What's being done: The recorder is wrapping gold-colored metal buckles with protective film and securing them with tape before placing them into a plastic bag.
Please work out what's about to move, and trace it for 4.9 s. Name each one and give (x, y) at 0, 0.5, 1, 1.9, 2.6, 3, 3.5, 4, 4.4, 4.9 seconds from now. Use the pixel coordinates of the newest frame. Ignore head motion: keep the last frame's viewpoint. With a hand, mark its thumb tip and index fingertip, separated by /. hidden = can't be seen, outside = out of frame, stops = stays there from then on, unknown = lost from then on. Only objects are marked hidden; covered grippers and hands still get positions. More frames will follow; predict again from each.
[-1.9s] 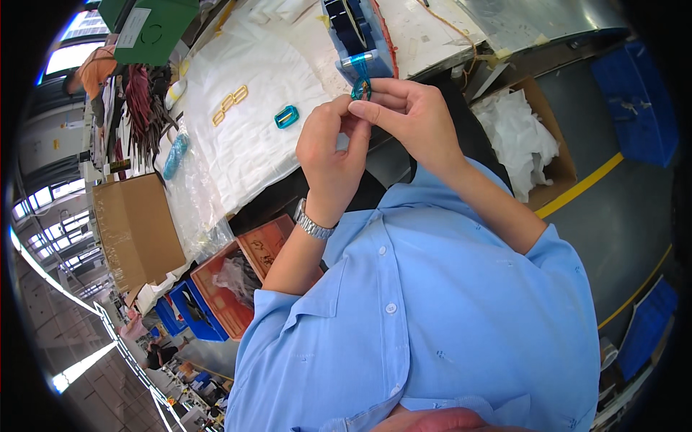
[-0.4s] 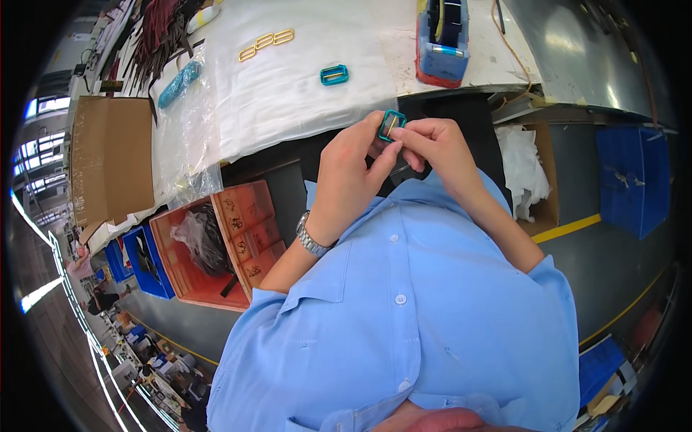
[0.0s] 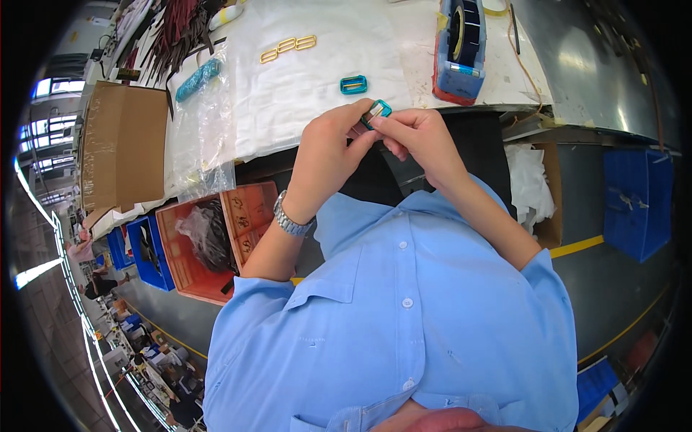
gold buckle wrapped in blue film: (376, 113) (351, 81) (356, 83) stops
gold metal buckle: (306, 42) (306, 42) (306, 42) (382, 26) (472, 29) (444, 157) (448, 161) (448, 157) stops
blue protective film strip: (462, 69) (462, 69) (462, 69) (450, 69) (466, 76) (456, 126) (455, 122) (456, 107) stops
left hand: (376, 133)/(373, 105) (347, 93)/(353, 69) (345, 81)/(350, 62) (369, 26)/(372, 25) (452, 27)/(457, 24) (432, 145)/(430, 152) (447, 152)/(440, 157) (445, 146)/(439, 152) (445, 143)/(439, 153) (436, 146)/(449, 153)
right hand: (375, 121)/(378, 141) (377, 129)/(364, 133) (403, 140)/(389, 139) (457, 71)/(469, 74) (462, 91)/(456, 92) (445, 173)/(439, 177) (443, 180)/(429, 172) (456, 164)/(432, 163) stops

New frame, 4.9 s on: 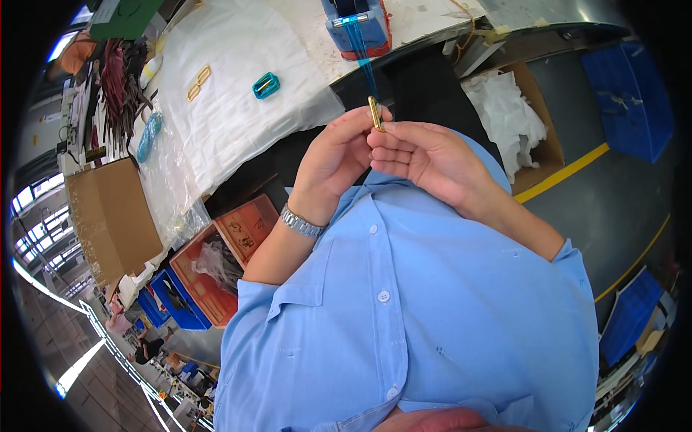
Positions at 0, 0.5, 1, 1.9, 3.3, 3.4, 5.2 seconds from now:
gold metal buckle: (375, 113) (374, 104) (375, 93) (360, 69) (355, 48) (355, 49) (330, 127)
blue protective film strip: (363, 63) (363, 56) (364, 52) (355, 39) (354, 29) (354, 29) (343, 21)
left hand: (368, 110)/(387, 112) (364, 106)/(379, 112) (368, 99)/(379, 99) (362, 76)/(366, 86) (343, 55)/(337, 48) (344, 53)/(338, 46) (335, 138)/(325, 112)
right hand: (395, 120)/(373, 129) (388, 138)/(387, 107) (374, 112)/(366, 85) (372, 85)/(359, 92) (349, 70)/(342, 51) (349, 69)/(341, 52) (337, 111)/(337, 115)

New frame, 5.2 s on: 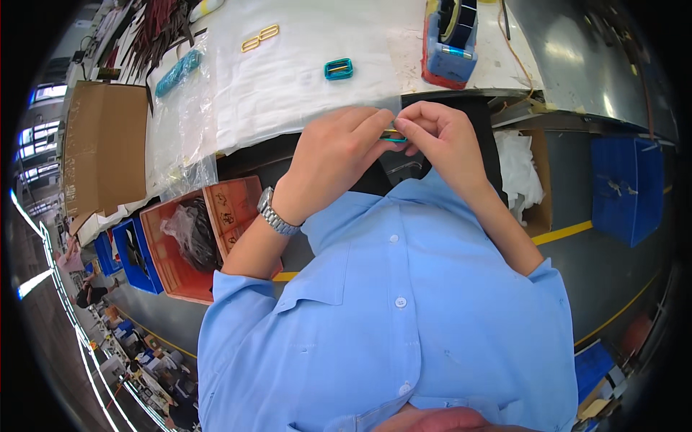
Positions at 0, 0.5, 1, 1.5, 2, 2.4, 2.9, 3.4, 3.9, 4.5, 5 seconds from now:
gold metal buckle: (394, 133) (331, 67) stops
gold metal buckle: (268, 32) (268, 32) (267, 32) (259, 22) outside outside (431, 148) (433, 152) (432, 147) (423, 144) (427, 145)
blue protective film strip: (456, 52) (456, 52) (456, 52) (456, 52) (445, 49) (459, 49) (452, 114) (451, 110) (452, 96) (443, 94) (446, 93)
left hand: (388, 144)/(391, 117) (333, 78)/(328, 59) (275, 48)/(272, 40) (262, 24)/(261, 21) outside outside (423, 137)/(422, 140) (431, 143)/(427, 147) (434, 142)/(427, 145) (424, 134)/(424, 140) (425, 126)/(421, 144)
right hand: (398, 120)/(393, 124) (402, 133)/(392, 125) (430, 128)/(418, 120) (459, 48)/(465, 50) (440, 50)/(452, 50) (447, 50)/(444, 55) (435, 168)/(434, 173) (433, 170)/(425, 163) (429, 161)/(423, 162) (440, 167)/(418, 158) (425, 175)/(428, 170)

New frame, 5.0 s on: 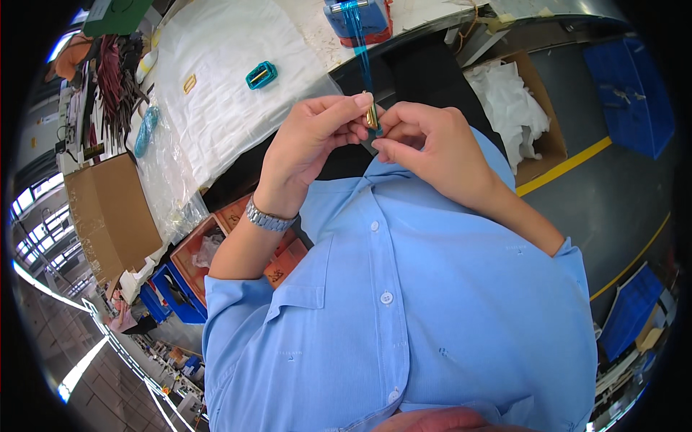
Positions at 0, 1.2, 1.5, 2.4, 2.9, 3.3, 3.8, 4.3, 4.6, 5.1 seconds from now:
gold metal buckle: (372, 114) (370, 95) (372, 87) (360, 64) (354, 62) (353, 47) (352, 37) (353, 36) (372, 86) (359, 101)
blue protective film strip: (361, 54) (360, 41) (363, 38) (355, 24) (355, 19) (352, 16) (352, 13) (353, 15) (347, 7) (347, 7)
left hand: (363, 96)/(370, 115) (361, 77)/(369, 96) (358, 102)/(362, 105) (358, 69)/(358, 83) (350, 45)/(344, 67) (349, 38)/(341, 60) (349, 62)/(345, 29) (353, 56)/(353, 50) (369, 87)/(374, 87) (352, 107)/(355, 102)
right hand: (381, 146)/(385, 139) (367, 113)/(365, 74) (367, 105)/(366, 76) (363, 85)/(353, 87) (357, 75)/(355, 38) (349, 66)/(349, 40) (346, 50)/(343, 42) (356, 38)/(351, 36) (381, 76)/(375, 81) (375, 100)/(364, 86)

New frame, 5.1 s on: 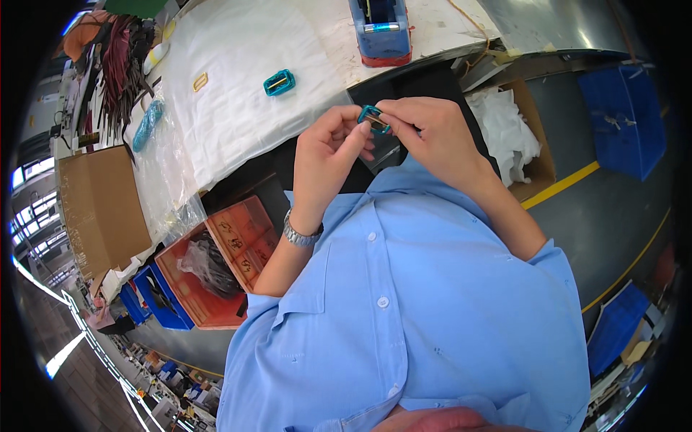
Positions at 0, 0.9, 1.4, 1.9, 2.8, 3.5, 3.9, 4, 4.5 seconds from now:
gold metal buckle: (374, 119) (350, 143) (343, 144) (339, 139) (347, 147) (324, 127) (272, 84) (273, 82) (282, 81)
left hand: (367, 124)/(369, 119) (345, 137)/(347, 137) (346, 152)/(344, 123) (344, 151)/(343, 123) (348, 142)/(340, 139) (330, 136)/(322, 112) (279, 91)/(272, 70) (279, 91)/(272, 70) (210, 80)/(207, 75)
right hand: (389, 119)/(379, 105) (370, 135)/(363, 127) (360, 130)/(359, 136) (355, 117)/(352, 130) (356, 132)/(361, 138) (339, 107)/(331, 124) (347, 118)/(337, 124) (356, 121)/(345, 126) (403, 81)/(390, 77)

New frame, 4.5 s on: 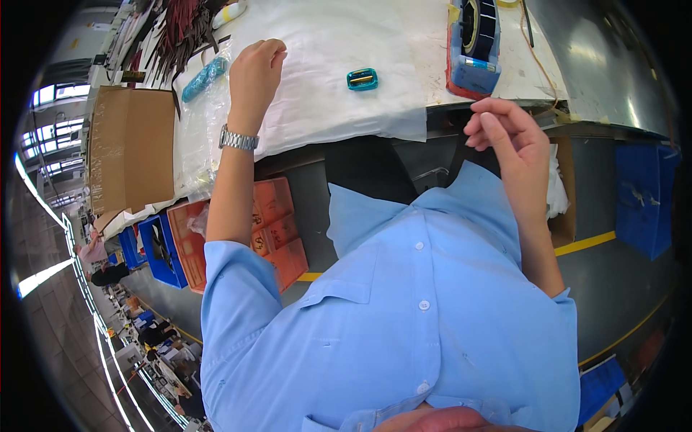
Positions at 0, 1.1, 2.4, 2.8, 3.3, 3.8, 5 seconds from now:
gold metal buckle: hidden (526, 14) (487, 156) (479, 154) (476, 147) (474, 142) (467, 137)
blue protective film strip: (479, 64) (474, 61) (481, 121) (479, 107) (475, 97) (473, 95) (469, 88)
left hand: (286, 54)/(284, 47) (501, 17)/(500, 16) (462, 134)/(458, 142) (464, 131)/(459, 143) (465, 129)/(457, 136) (466, 132)/(458, 134) (452, 110)/(451, 131)
right hand: (483, 118)/(470, 110) (470, 63)/(479, 61) (469, 165)/(456, 162) (464, 166)/(452, 162) (460, 158)/(446, 157) (461, 152)/(444, 150) (453, 155)/(477, 113)

